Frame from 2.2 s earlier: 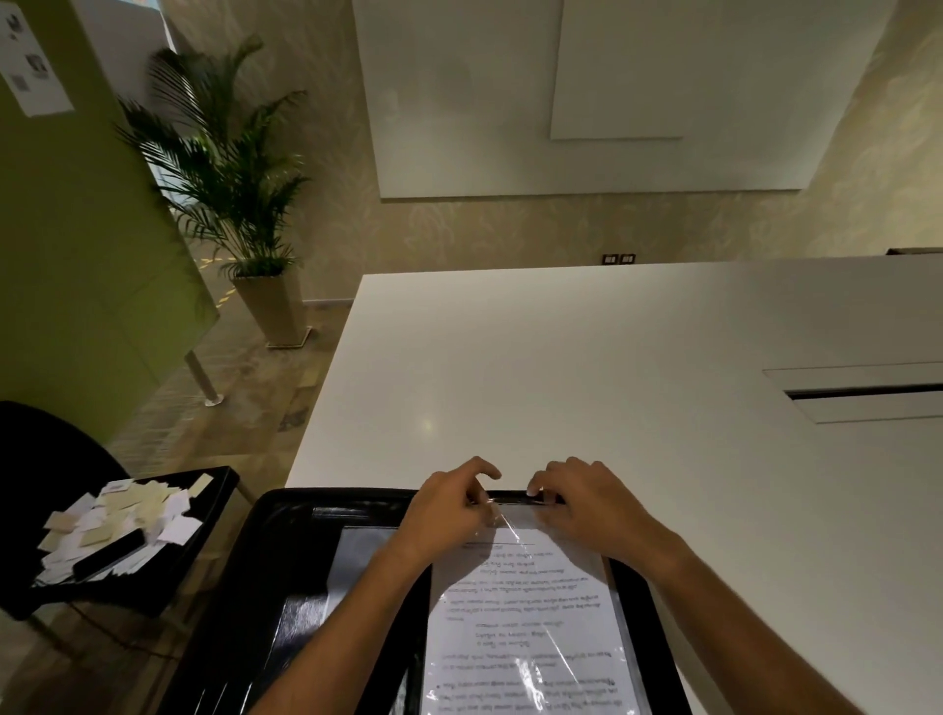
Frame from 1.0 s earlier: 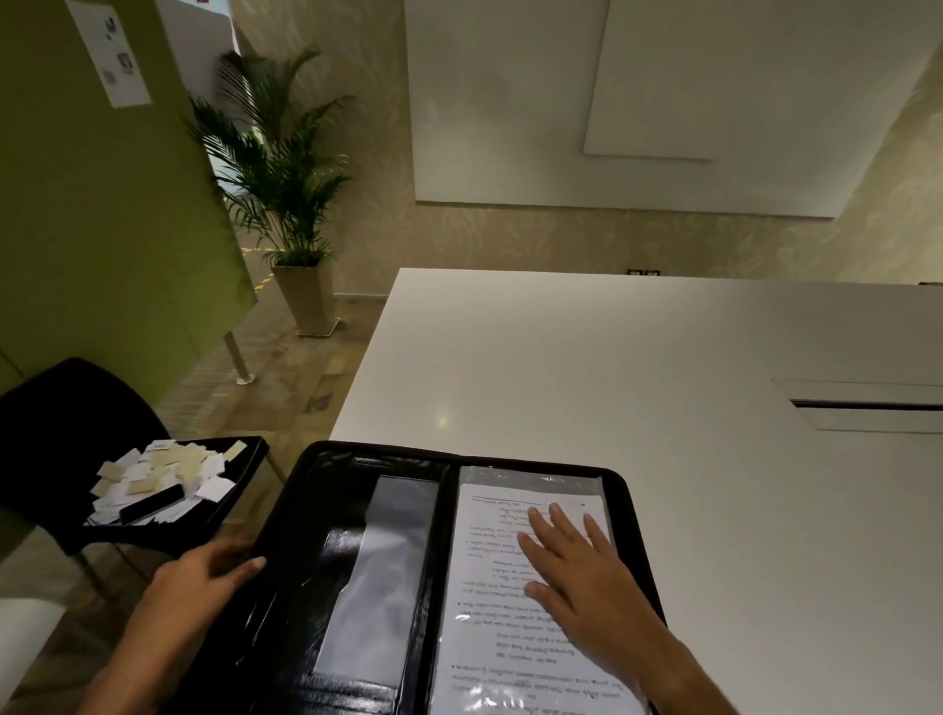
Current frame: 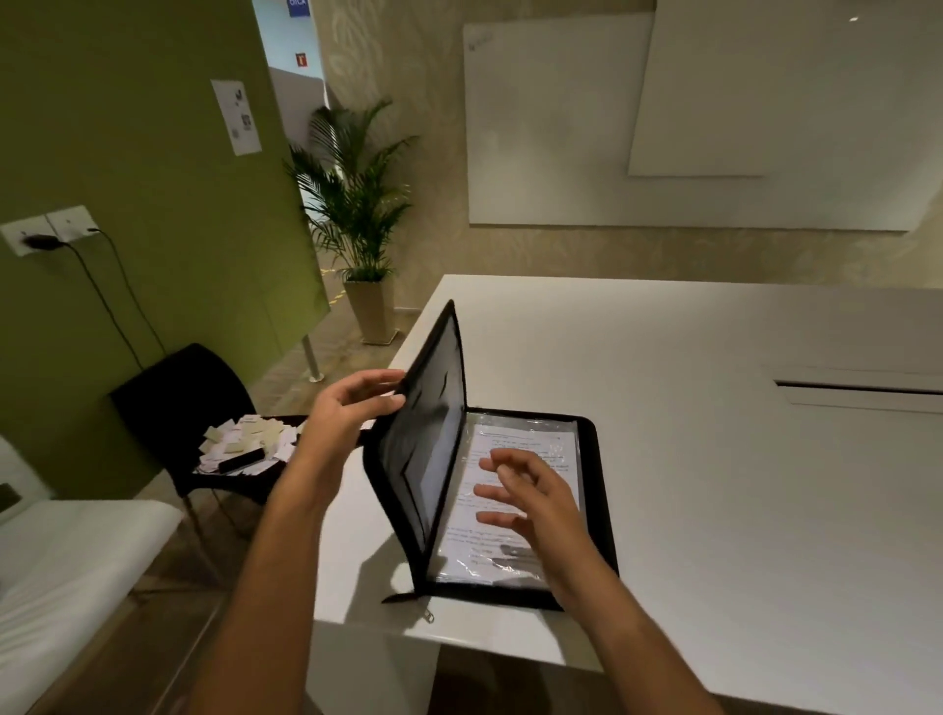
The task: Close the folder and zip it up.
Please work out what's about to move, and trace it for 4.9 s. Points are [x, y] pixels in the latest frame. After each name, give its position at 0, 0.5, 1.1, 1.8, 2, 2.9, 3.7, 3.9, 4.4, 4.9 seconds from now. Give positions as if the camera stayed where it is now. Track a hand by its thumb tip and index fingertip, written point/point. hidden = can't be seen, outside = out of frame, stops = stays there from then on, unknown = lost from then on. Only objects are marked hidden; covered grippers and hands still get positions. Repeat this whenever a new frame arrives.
black zip portfolio folder with blue stripe: [471, 486] [504, 490] [515, 505] [517, 505] [514, 503] [525, 506] [531, 508] [531, 516] [530, 508] [527, 507]
left hand: [401, 404]/[404, 377] [430, 493]/[427, 499] [420, 606]/[412, 579] [410, 589]/[407, 574] [397, 573]/[396, 559] [565, 610]/[568, 570] [565, 507]/[570, 492] [576, 468]/[559, 435] stops
right hand: [503, 468]/[493, 457] [574, 467]/[550, 461] [549, 579]/[583, 559] [440, 609]/[448, 609] [510, 634]/[512, 632] [624, 620]/[638, 624] [625, 544]/[633, 552] [624, 528]/[631, 536] [618, 487]/[624, 488] [624, 492]/[632, 496]

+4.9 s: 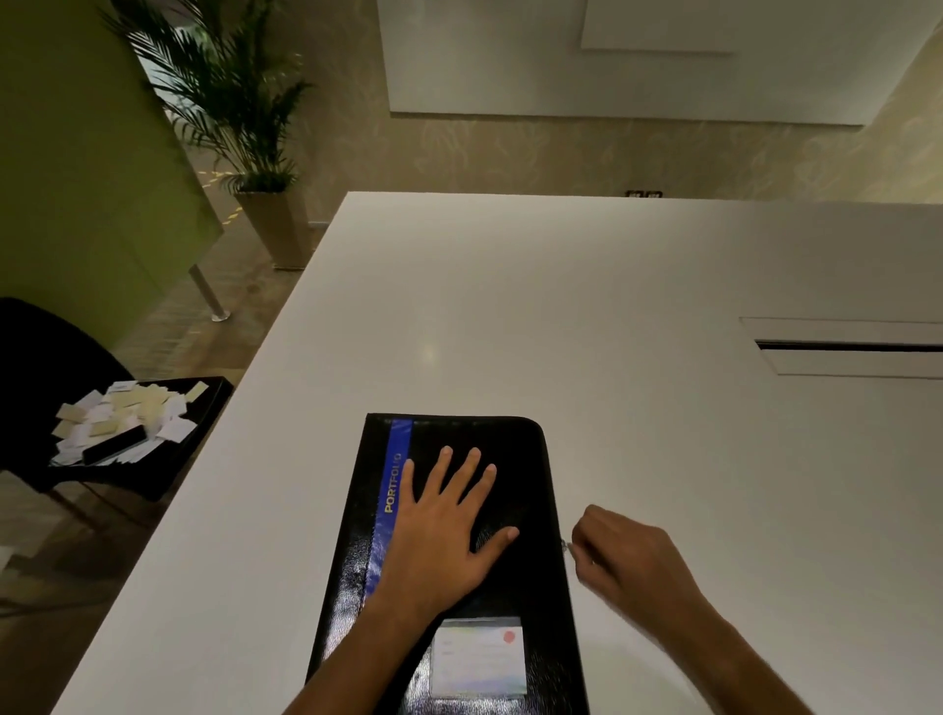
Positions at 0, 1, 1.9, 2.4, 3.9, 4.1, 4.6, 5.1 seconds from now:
black zip portfolio folder with blue stripe: [454, 563] [469, 554] [501, 544] [496, 529] [481, 549] [480, 550] [482, 561] [460, 511]
left hand: [513, 525]/[491, 468] [463, 445]/[428, 440] [523, 453]/[498, 439] [523, 452]/[503, 438] [459, 443]/[436, 447] [441, 492]/[404, 479] [411, 487]/[391, 495] [362, 461]/[348, 482]
right hand: [583, 545]/[593, 554] [626, 496]/[632, 499] [664, 527]/[670, 542] [596, 460]/[603, 467] [646, 532]/[675, 597] [610, 617]/[640, 673] [585, 636]/[590, 646] [557, 488]/[569, 468]

